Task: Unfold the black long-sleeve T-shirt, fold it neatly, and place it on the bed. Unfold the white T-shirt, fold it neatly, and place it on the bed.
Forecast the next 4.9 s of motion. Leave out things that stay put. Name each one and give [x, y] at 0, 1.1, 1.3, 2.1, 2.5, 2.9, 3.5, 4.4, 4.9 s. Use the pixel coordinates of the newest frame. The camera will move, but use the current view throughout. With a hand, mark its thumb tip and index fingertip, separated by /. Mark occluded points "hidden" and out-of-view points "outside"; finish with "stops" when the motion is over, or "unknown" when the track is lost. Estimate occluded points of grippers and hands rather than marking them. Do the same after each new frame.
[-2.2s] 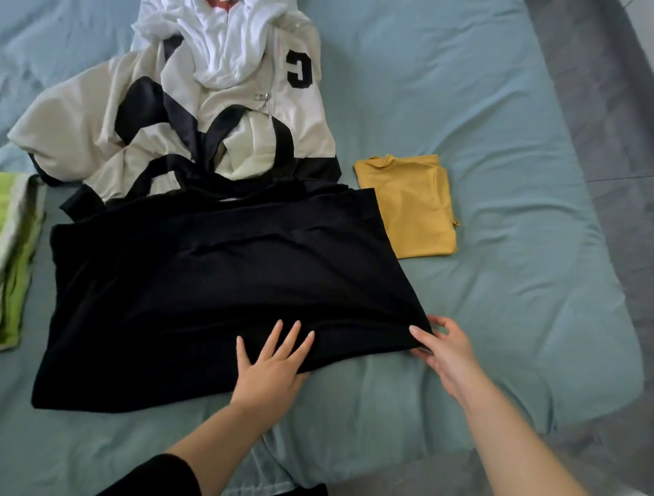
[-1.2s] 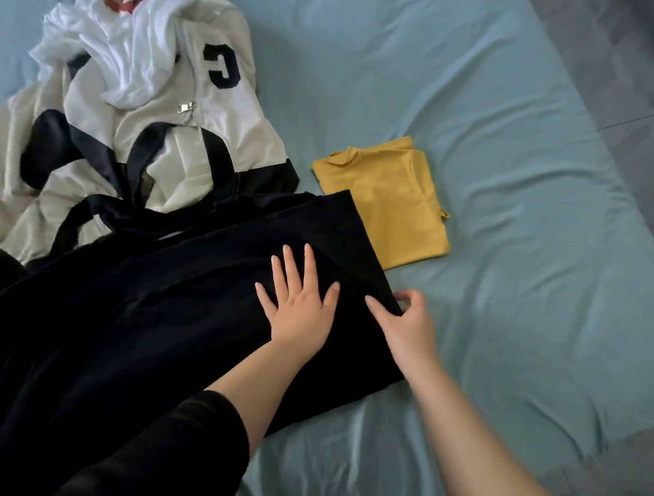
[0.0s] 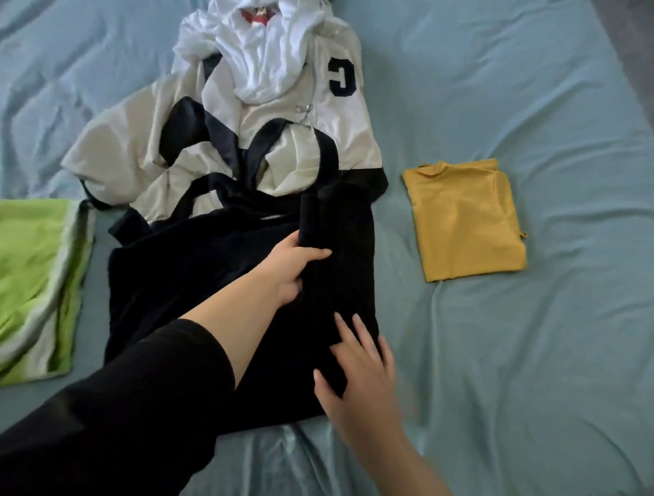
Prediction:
black long-sleeve T-shirt: [271, 322] [204, 326] [231, 317] [222, 321] [139, 323] outside outside outside outside
white T-shirt with red 1987 print: [261, 46] [261, 46] [261, 46] [261, 46] [261, 46] [261, 46] [261, 46] [261, 46] [248, 75]
left hand: [329, 256]/[328, 234] [161, 281]/[149, 244] [183, 287]/[168, 254] [141, 322]/[134, 323] [1, 316]/[2, 296] outside outside [250, 278]/[165, 272] [251, 280]/[166, 271]
right hand: [313, 372]/[315, 361] [180, 293]/[190, 259] [229, 269]/[242, 235] [247, 306]/[268, 300] [125, 294]/[137, 280] outside/[11, 253] [58, 333]/[94, 304] [265, 109]/[260, 72] [247, 170]/[257, 179]

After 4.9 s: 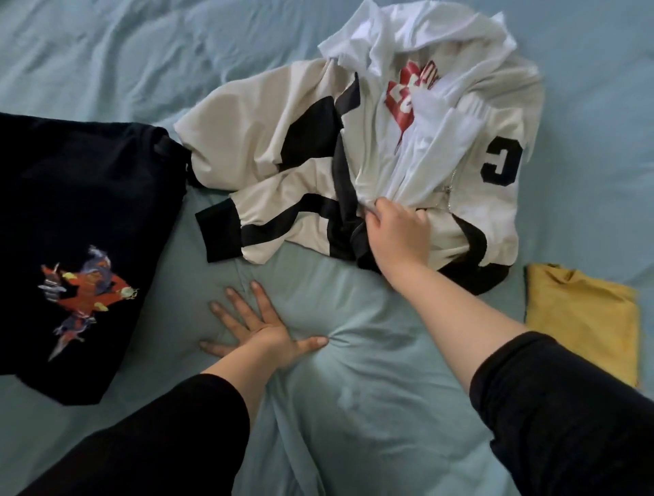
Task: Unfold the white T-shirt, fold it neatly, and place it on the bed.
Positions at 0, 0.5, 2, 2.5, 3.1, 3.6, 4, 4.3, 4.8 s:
white T-shirt with red 1987 print: [419, 102] [395, 195] outside [344, 451] [364, 358] [364, 383] [357, 379] [332, 381] [336, 392]
left hand: [335, 330]/[242, 280] [316, 315]/[272, 297] outside [246, 357]/[241, 348] [283, 365]/[249, 354] [360, 476]/[347, 457] outside/[297, 492] [205, 470]/[202, 474] outside
right hand: [372, 206]/[376, 217] [343, 358]/[349, 343] outside [512, 416]/[515, 424] [475, 384]/[475, 378] outside [379, 468]/[389, 453] outside outside

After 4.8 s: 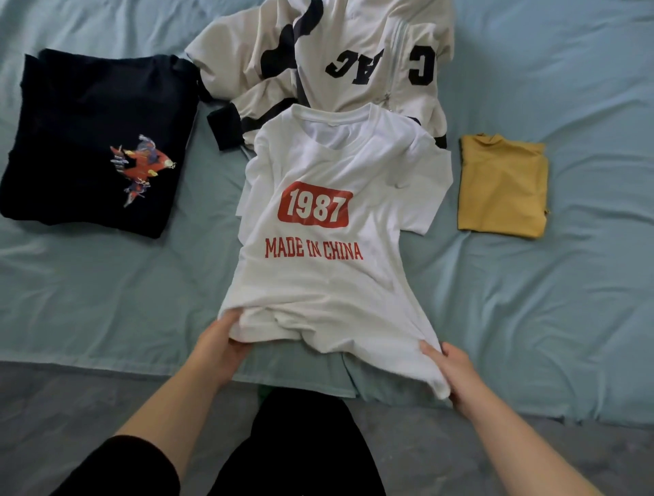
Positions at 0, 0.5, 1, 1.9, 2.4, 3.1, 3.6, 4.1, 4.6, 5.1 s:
white T-shirt with red 1987 print: [325, 237] [320, 246] [325, 271] [325, 258] [317, 256] [301, 241] [293, 241] [284, 231] [300, 239] [308, 245]
left hand: [244, 309]/[249, 306] [236, 360]/[235, 362] [207, 379]/[205, 387] [249, 239]/[256, 250] [205, 206]/[207, 211] [204, 200]/[210, 182] [174, 201]/[168, 161] [193, 148]/[185, 138] [142, 133]/[148, 146] [246, 195]/[237, 161]
right hand: [421, 345]/[419, 351] [413, 404]/[412, 392] [430, 434]/[428, 426] [334, 273]/[353, 246] [302, 270]/[324, 239] [238, 179]/[251, 167] [199, 154]/[208, 149] [183, 139]/[181, 132] [267, 106]/[271, 110] [261, 186]/[258, 161]

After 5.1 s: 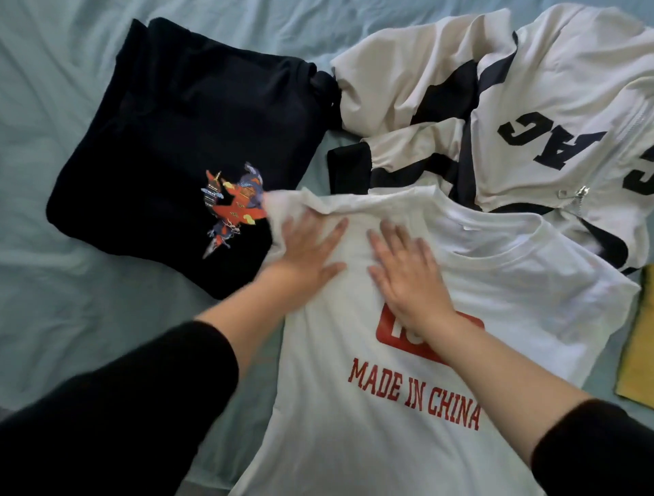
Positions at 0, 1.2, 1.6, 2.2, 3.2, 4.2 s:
white T-shirt with red 1987 print: [421, 368] [419, 389] [422, 398] [413, 383] [454, 402] [485, 402]
left hand: [347, 263]/[349, 217] [292, 408]/[276, 418] [314, 455]/[291, 384] [492, 469]/[503, 402] [544, 400]/[543, 345] outside
right hand: [374, 263]/[377, 225] [380, 421]/[403, 369] [408, 481]/[418, 424] [525, 452]/[533, 461] [633, 379]/[642, 387] [620, 397]/[611, 376]

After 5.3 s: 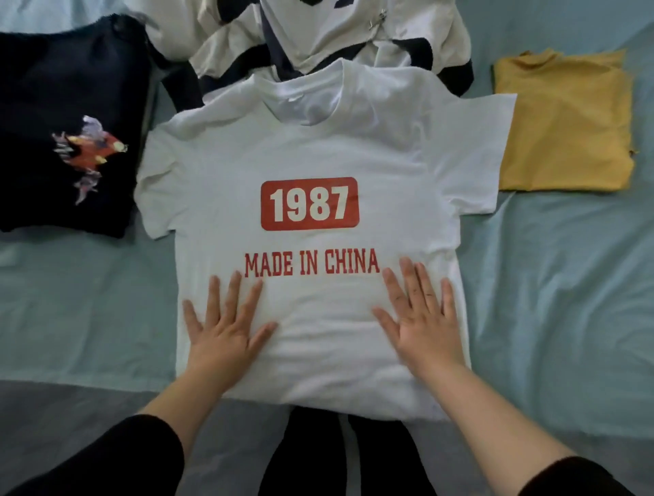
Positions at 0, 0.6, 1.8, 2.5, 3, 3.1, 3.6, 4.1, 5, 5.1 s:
white T-shirt with red 1987 print: [317, 251] [307, 256] [306, 263] [304, 242] [302, 187] [301, 176] [305, 171] [306, 179] [301, 171] [301, 170]
left hand: [268, 322]/[251, 282] [234, 431]/[234, 387] [163, 349]/[170, 325] [228, 282]/[214, 285] [216, 116]/[216, 128] [216, 96]/[217, 110] [209, 99]/[209, 70] [244, 156]/[234, 118] [209, 259]/[220, 263] [201, 255]/[211, 258]
right hand: [383, 312]/[396, 270] [396, 423]/[397, 412] [458, 321]/[456, 309] [388, 262]/[398, 268] [390, 80]/[402, 89] [394, 67]/[406, 75] [393, 66]/[390, 49] [362, 163]/[371, 130] [439, 240]/[433, 244] [431, 242]/[432, 243]

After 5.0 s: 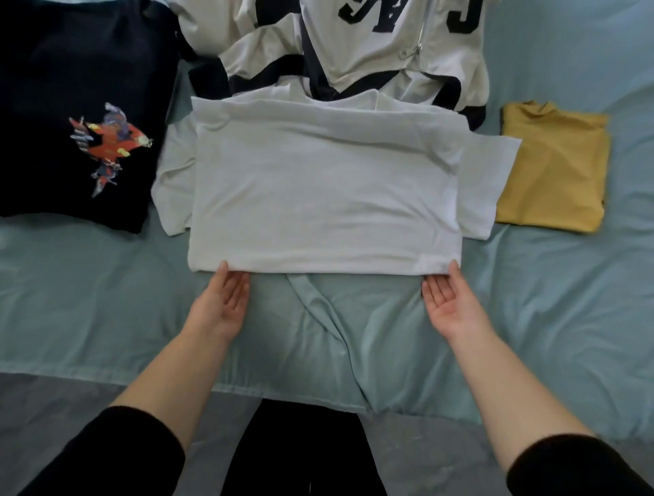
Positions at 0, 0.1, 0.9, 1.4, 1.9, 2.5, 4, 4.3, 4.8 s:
white T-shirt with red 1987 print: [327, 186] [328, 185] [339, 262] [339, 259] [369, 258] [404, 276] [383, 246] [366, 248] [340, 260]
left hand: [229, 262]/[239, 267] [221, 258]/[230, 261] [229, 332]/[208, 333] [354, 355]/[341, 277] [480, 232]/[473, 189] [533, 231]/[516, 223] [459, 288]/[466, 211] [445, 291]/[472, 217] [305, 275]/[312, 249]
right hand: [445, 262]/[439, 265] [437, 263]/[437, 264] [454, 330]/[464, 351] [400, 342]/[408, 305] [484, 278]/[479, 290] [489, 300]/[508, 290] [473, 325]/[470, 295] [443, 343]/[454, 304] [331, 285]/[320, 272]

